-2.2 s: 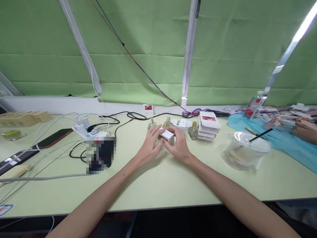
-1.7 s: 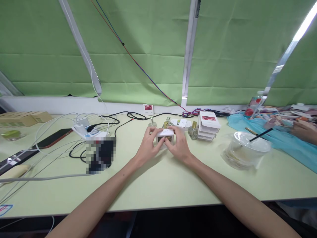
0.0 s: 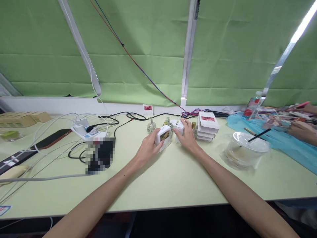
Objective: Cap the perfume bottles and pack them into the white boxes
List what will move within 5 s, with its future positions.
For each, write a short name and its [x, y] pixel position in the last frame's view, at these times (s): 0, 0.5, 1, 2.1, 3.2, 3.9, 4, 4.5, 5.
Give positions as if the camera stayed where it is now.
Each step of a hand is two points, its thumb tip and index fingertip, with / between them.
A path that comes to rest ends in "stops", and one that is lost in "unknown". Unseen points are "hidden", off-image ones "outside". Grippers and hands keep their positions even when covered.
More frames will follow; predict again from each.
white box with dark flower picture: [163, 137] [162, 136] [161, 136] [155, 135] [159, 133] [156, 132] [155, 132] [155, 131] [148, 130]
white box with dark flower picture: [179, 132] [172, 135] [171, 136] [168, 141] [165, 139] [161, 138] [160, 138] [160, 138] [153, 137]
left hand: [163, 141]/[161, 131] [163, 141]/[160, 131] [164, 143]/[161, 128] [152, 137]/[154, 126] [165, 144]/[160, 128] [162, 140]/[156, 127] [161, 139]/[155, 127] [161, 141]/[155, 127] [153, 139]/[146, 126]
right hand: [174, 129]/[179, 119] [168, 132]/[171, 123] [166, 134]/[170, 124] [170, 142]/[169, 130] [164, 144]/[165, 132] [164, 146]/[162, 131] [164, 146]/[162, 131] stops

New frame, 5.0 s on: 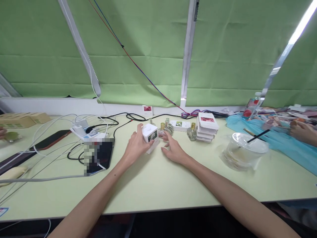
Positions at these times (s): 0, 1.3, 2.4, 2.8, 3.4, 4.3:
white box with dark flower picture: [147, 131] [137, 123] [136, 121] stops
white box with dark flower picture: [152, 138] [140, 131] stops
left hand: [153, 140]/[146, 127] [140, 136]/[130, 120] [142, 130]/[131, 117] [162, 148]/[162, 150] stops
right hand: [161, 148]/[163, 130] [162, 148]/[161, 134] [165, 145]/[160, 138] [169, 140]/[165, 137] [169, 138]/[170, 129] [159, 134]/[163, 124]

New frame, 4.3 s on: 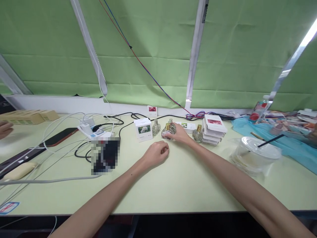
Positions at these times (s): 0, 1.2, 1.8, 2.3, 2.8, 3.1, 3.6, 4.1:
white box with green picture: [187, 126] [186, 126] [183, 131] stops
right hand: [165, 134]/[169, 125] [176, 127]/[178, 126] [177, 133]/[181, 133] [177, 139]/[181, 136] [181, 137]/[182, 134] [178, 140]/[179, 132] [185, 136]/[180, 133] [188, 130]/[183, 128]

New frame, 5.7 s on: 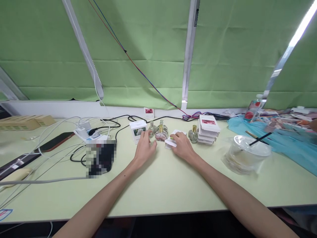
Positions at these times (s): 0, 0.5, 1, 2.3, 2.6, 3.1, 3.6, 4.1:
clear perfume bottle with silver top: [152, 129] [152, 129] [154, 130] [152, 132] [152, 134] [155, 140] stops
left hand: [154, 140]/[153, 132] [154, 135]/[158, 126] [151, 125]/[153, 125] [152, 124]/[154, 128] [153, 125]/[153, 129] [157, 130]/[154, 133] [160, 127]/[155, 132] [158, 136]/[155, 131]
right hand: [174, 145]/[170, 138] [176, 144]/[170, 140] [176, 144]/[170, 140] [176, 144]/[170, 141] [176, 144]/[170, 140] [176, 143]/[175, 129] [176, 145]/[177, 129] [177, 147]/[180, 128]

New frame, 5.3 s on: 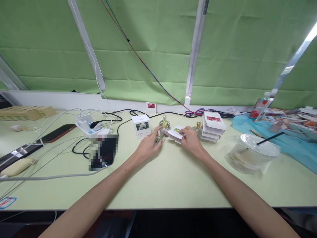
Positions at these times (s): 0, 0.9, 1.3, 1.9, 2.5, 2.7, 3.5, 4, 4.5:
white box with green picture: [176, 134] [175, 136] [173, 138] stops
left hand: [161, 141]/[161, 127] [165, 137]/[158, 128] [165, 137]/[157, 131] [165, 136]/[156, 134] [164, 138]/[155, 133] [167, 140]/[157, 132] [171, 144]/[159, 136] stops
right hand: [184, 137]/[178, 134] [178, 138]/[175, 138] [175, 141]/[173, 141] [173, 143]/[172, 145] [173, 143]/[172, 144] [174, 143]/[173, 144] [174, 144]/[171, 142] [171, 142]/[170, 132] [172, 156]/[170, 130]

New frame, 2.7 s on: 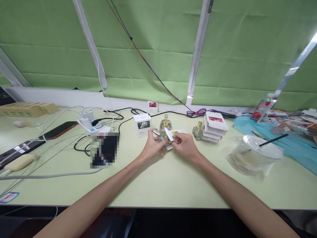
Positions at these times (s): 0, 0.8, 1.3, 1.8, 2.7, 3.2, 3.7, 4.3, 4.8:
right hand: [175, 143]/[174, 144] [175, 144]/[173, 141] [172, 141]/[171, 132] [173, 155]/[171, 129] [173, 154]/[173, 130] [173, 151]/[172, 130] [171, 150]/[172, 129] [169, 148]/[172, 129] [167, 147]/[171, 129]

